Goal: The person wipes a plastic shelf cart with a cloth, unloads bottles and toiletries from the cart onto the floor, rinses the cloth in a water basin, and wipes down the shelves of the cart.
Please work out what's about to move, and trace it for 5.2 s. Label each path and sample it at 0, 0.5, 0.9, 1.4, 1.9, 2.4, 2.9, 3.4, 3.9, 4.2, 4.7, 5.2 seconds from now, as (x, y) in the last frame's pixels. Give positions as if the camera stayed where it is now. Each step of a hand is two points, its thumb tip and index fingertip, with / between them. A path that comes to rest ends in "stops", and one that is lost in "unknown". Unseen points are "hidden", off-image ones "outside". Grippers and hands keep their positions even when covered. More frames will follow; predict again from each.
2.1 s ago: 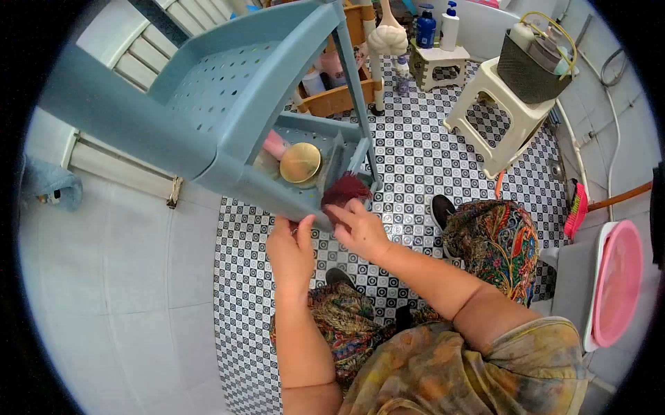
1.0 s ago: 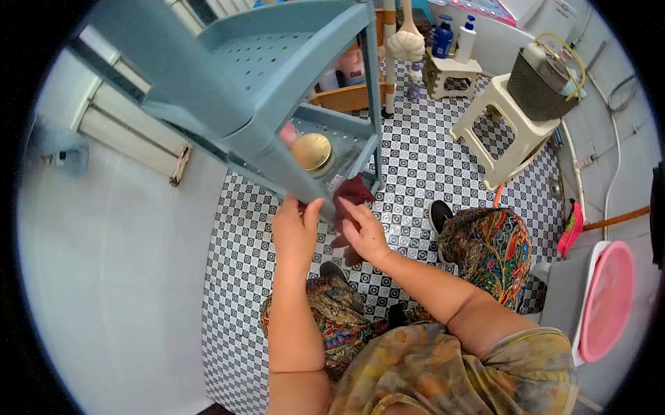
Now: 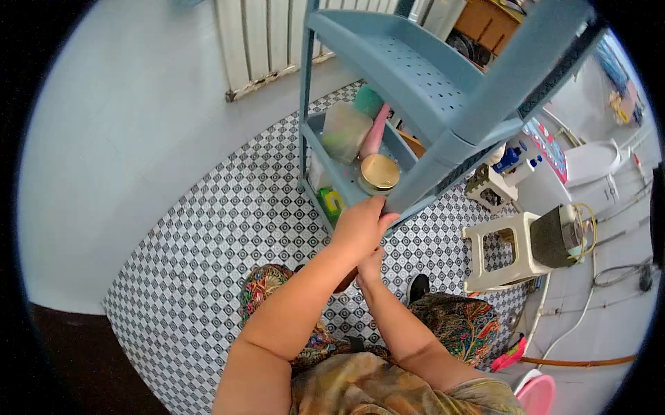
blue plastic shelf cart: (410, 114) (414, 112) (416, 119) (416, 119) (416, 119) (402, 112) (382, 110) (309, 99) (260, 90) (246, 91) (308, 90) (308, 90)
dark red cloth: (347, 279) (358, 288) (365, 267) (378, 274) (371, 268) (385, 261) (354, 251) (249, 223) (206, 201) (202, 213) (232, 238) (395, 236)
left hand: (395, 216)/(380, 207) (391, 217)/(379, 210) (344, 259)/(340, 258) (373, 268)/(371, 266) (375, 259)/(375, 247) (399, 228)/(377, 209) (365, 218)/(349, 201) (248, 184)/(243, 182) (202, 162)/(202, 154) (192, 167)/(189, 163) (151, 183)/(170, 156) (285, 219)/(273, 200)
right hand: (355, 240)/(367, 241) (351, 250)/(354, 249) (372, 261)/(366, 253) (387, 257)/(388, 243) (443, 216)/(452, 199) (451, 175)/(458, 167) (442, 179)/(446, 180) (347, 209)/(368, 199) (253, 219)/(279, 211) (283, 223)/(295, 198) (337, 283)/(335, 234) (415, 224)/(393, 215)

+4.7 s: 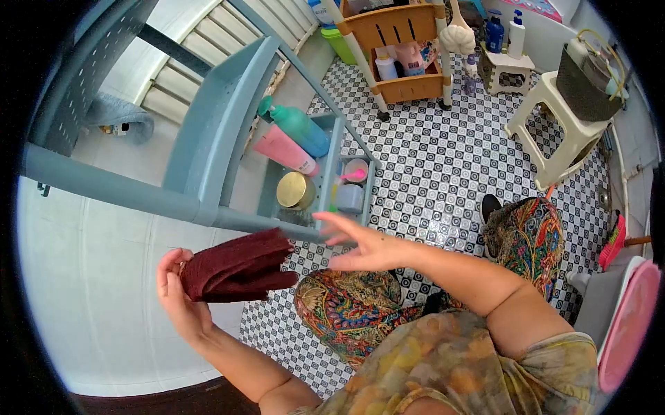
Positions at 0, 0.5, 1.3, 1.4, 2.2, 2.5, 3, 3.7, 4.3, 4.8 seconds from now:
blue plastic shelf cart: (229, 150) (229, 150) (232, 149) (231, 146) (225, 153) (225, 141) (223, 145) (214, 178) (223, 165) (217, 174)
dark red cloth: (237, 268) (390, 189) (333, 153) (336, 137) (322, 202) (341, 123) (361, 161) (337, 140) (288, 132) (341, 144)
left hand: (176, 267)/(180, 248) (270, 236)/(260, 228) (258, 213)/(249, 210) (258, 213)/(249, 211) (257, 211)/(250, 210) (258, 211)/(250, 211) (245, 219)/(237, 218) (209, 256)/(202, 253) stops
right hand: (336, 260)/(323, 222) (399, 169)/(380, 172) (340, 156)/(329, 151) (342, 139)/(333, 135) (332, 207)/(318, 204) (346, 126)/(335, 121) (361, 158)/(353, 149) (340, 138)/(324, 136) (295, 132)/(285, 132) (326, 143)/(315, 149)

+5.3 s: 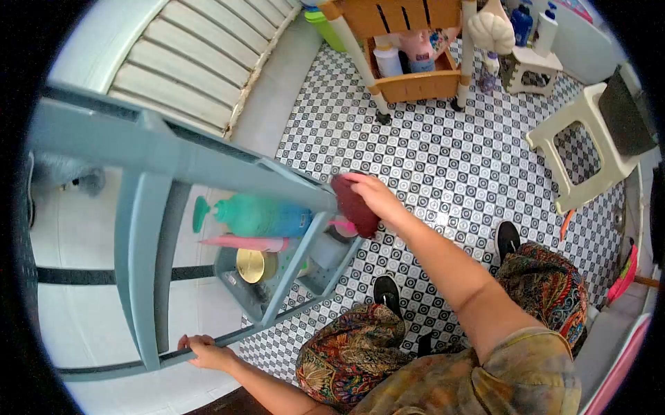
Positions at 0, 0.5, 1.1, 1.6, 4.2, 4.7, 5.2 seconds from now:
blue plastic shelf cart: (171, 249) (164, 225) (159, 223) (158, 223) hidden hidden (226, 221)
dark red cloth: (354, 204) (360, 203) (344, 189) (378, 209) hidden hidden (329, 178)
right hand: (353, 192)/(341, 182) (359, 204)/(353, 196) (341, 208)/(340, 189) (374, 214)/(370, 205) unknown

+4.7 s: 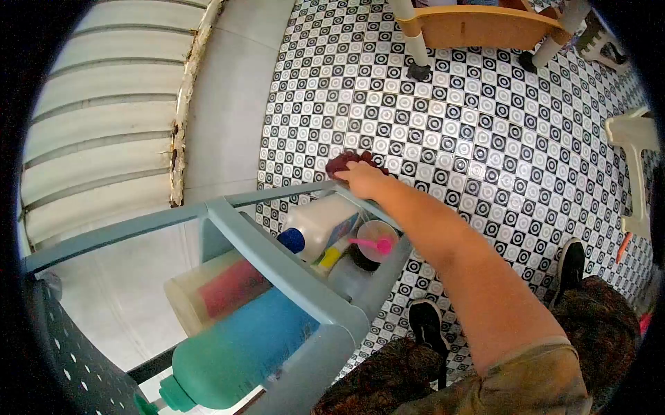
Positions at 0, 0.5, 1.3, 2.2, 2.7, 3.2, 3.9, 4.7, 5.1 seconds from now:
blue plastic shelf cart: hidden (199, 307) (199, 344) (152, 385) (146, 373) (158, 386) (164, 397) stops
dark red cloth: hidden (342, 179) (408, 209) (378, 305) (459, 291) (506, 311) (489, 319) (495, 316) (494, 321)

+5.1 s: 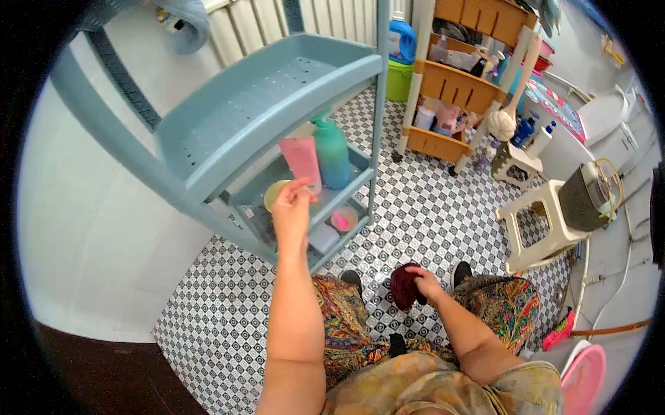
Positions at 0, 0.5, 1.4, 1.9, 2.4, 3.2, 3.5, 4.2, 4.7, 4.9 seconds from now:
dark red cloth: (405, 286) (498, 217) (565, 393) stops
teal and blue pump bottle: (331, 153) (331, 153) (331, 153) (331, 153) (334, 155) (376, 156) (430, 204) (470, 228) (482, 224) (482, 224)
left hand: (307, 189)/(307, 180) (334, 185)/(336, 176) (342, 181)/(345, 174) (295, 186)/(294, 176) (282, 185)/(281, 177) (297, 180)/(296, 172) (297, 180)/(296, 172) (306, 173)/(304, 167) (292, 180)/(289, 172) (287, 185)/(284, 175)
right hand: (414, 282)/(405, 273) (521, 222)/(519, 197) (593, 369)/(595, 364) (405, 195)/(386, 166) (331, 130)/(322, 116) (404, 120)/(397, 104) (445, 178)/(438, 162) (477, 222)/(482, 211) (453, 188)/(452, 180) (351, 174)/(348, 144)

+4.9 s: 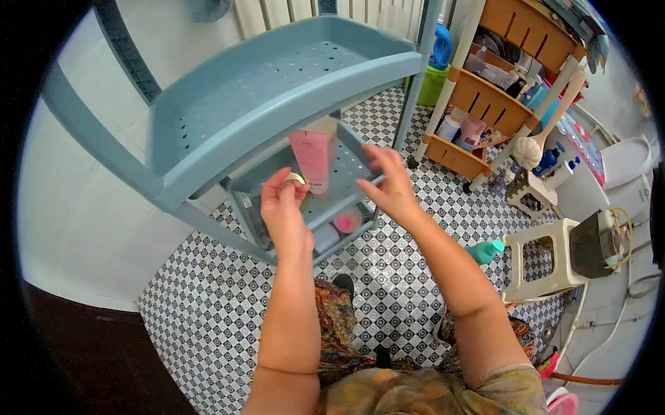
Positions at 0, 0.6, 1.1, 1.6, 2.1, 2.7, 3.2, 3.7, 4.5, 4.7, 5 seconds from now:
pink squeeze tube: (311, 160) (318, 159) (454, 219) (460, 247) stops
translucent plastic container with toiletries: (325, 132) (325, 132) (325, 132) (325, 132) (325, 132) (334, 141) (373, 173) (476, 242) (438, 235) (446, 225) (442, 229)
left hand: (290, 184)/(288, 172) (281, 178)/(280, 169) (290, 175)/(285, 167) (304, 169)/(299, 161) (311, 170)/(287, 156) (326, 157)/(299, 124) (315, 169)/(294, 152) (412, 215)/(399, 196) (428, 240)/(416, 227) (441, 241)/(429, 226) (436, 250)/(423, 228)
right hand: (364, 181)/(367, 148) (324, 149)/(334, 143) (467, 213)/(472, 212) (467, 248)/(470, 248) (457, 226)/(459, 231) (491, 268)/(491, 266) (490, 281)/(491, 281) (483, 299)/(486, 294) (478, 317)/(478, 302) (484, 315)/(478, 299) (478, 318)/(476, 297)

